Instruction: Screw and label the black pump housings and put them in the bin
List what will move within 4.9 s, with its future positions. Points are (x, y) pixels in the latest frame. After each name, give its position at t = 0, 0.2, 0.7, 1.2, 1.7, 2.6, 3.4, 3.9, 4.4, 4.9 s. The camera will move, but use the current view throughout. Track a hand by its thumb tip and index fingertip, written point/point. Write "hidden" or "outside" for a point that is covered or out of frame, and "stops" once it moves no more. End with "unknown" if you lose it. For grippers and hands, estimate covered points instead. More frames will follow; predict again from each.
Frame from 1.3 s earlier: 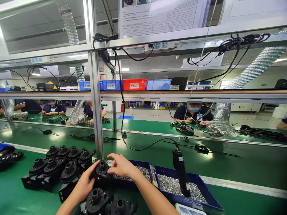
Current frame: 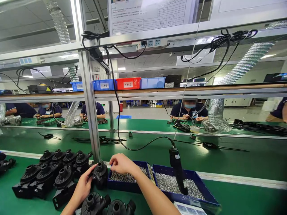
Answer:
black pump housing: (64, 182) (64, 182) (64, 182) (64, 182) (72, 191) (90, 200) (79, 194) stops
left hand: (94, 176)/(98, 165) (95, 176)/(98, 165) (92, 178)/(96, 164) (84, 173)/(83, 168) (71, 192)/(77, 175) (97, 181)/(97, 170) (69, 183)/(73, 180) (73, 184)/(74, 183) (76, 184)/(77, 182) (75, 184)/(78, 183)
right hand: (113, 172)/(110, 168) (106, 176)/(104, 164) (106, 170)/(108, 161) (126, 183)/(124, 174) (121, 173)/(123, 172) (95, 177)/(93, 181) (95, 181)/(88, 175) (93, 181)/(84, 173) (90, 180)/(83, 175) (83, 193)/(69, 189)

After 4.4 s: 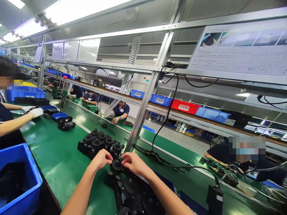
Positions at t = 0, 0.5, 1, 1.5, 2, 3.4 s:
black pump housing: (116, 170) (116, 170) (116, 170) (115, 170) (109, 170) (106, 184)
left hand: (112, 163)/(112, 162) (111, 163)/(112, 163) (110, 158)/(114, 153) (118, 159)/(116, 141) (111, 170)/(116, 153) (109, 213)/(127, 192)
right hand: (125, 167)/(120, 160) (119, 172)/(111, 164) (116, 171)/(109, 167) (119, 158)/(118, 158) (120, 163)/(116, 155) outside

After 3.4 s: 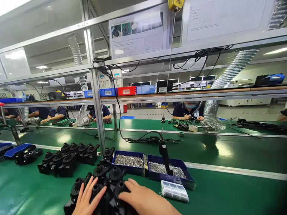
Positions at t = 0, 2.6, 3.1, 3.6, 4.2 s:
black pump housing: (120, 195) hidden hidden hidden outside
black electric screwdriver: (165, 155) hidden hidden (159, 157) (162, 166)

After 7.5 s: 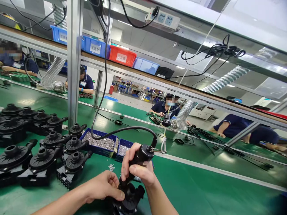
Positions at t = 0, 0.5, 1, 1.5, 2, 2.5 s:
black pump housing: (127, 201) (124, 194) (124, 194) (124, 192) (125, 193) (128, 196)
black electric screwdriver: (136, 163) (137, 157) (137, 157) (137, 156) (140, 160) (144, 161)
left hand: (124, 196)/(116, 188) (105, 162)/(106, 166) (106, 176)/(108, 178) (116, 185)/(111, 184) (122, 193)/(114, 183) (126, 190)/(116, 184)
right hand: (130, 169)/(134, 159) (125, 148)/(128, 149) (126, 145)/(129, 148) (126, 145)/(129, 149) (131, 155)/(133, 152) (137, 156)/(139, 152)

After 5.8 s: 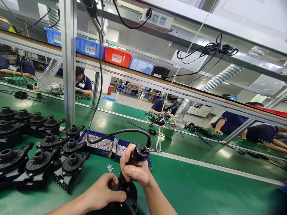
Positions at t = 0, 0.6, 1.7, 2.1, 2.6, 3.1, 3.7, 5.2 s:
black electric screwdriver: (134, 162) (145, 171) (145, 161) (143, 161) (141, 161) (138, 164) (135, 165) hidden
left hand: (125, 196)/(118, 188) (115, 178)/(117, 180) (125, 190)/(118, 198) (125, 195)/(119, 200) (132, 201)/(122, 198) (122, 203)/(119, 193) (122, 202)/(119, 200) (122, 199)/(116, 191)
right hand: (124, 170)/(128, 160) (145, 199)/(141, 178) (137, 148)/(142, 148) (134, 149)/(139, 150) (135, 154)/(138, 151) (132, 165)/(133, 155) (128, 167)/(130, 157) unknown

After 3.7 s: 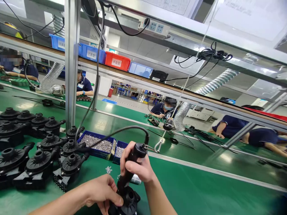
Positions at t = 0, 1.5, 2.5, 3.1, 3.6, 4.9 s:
black pump housing: (126, 202) (119, 196) (124, 201) stops
black electric screwdriver: (132, 164) hidden (140, 169) (140, 169) (151, 174) (138, 164)
left hand: (120, 203)/(116, 201) (119, 200)/(114, 192) unknown

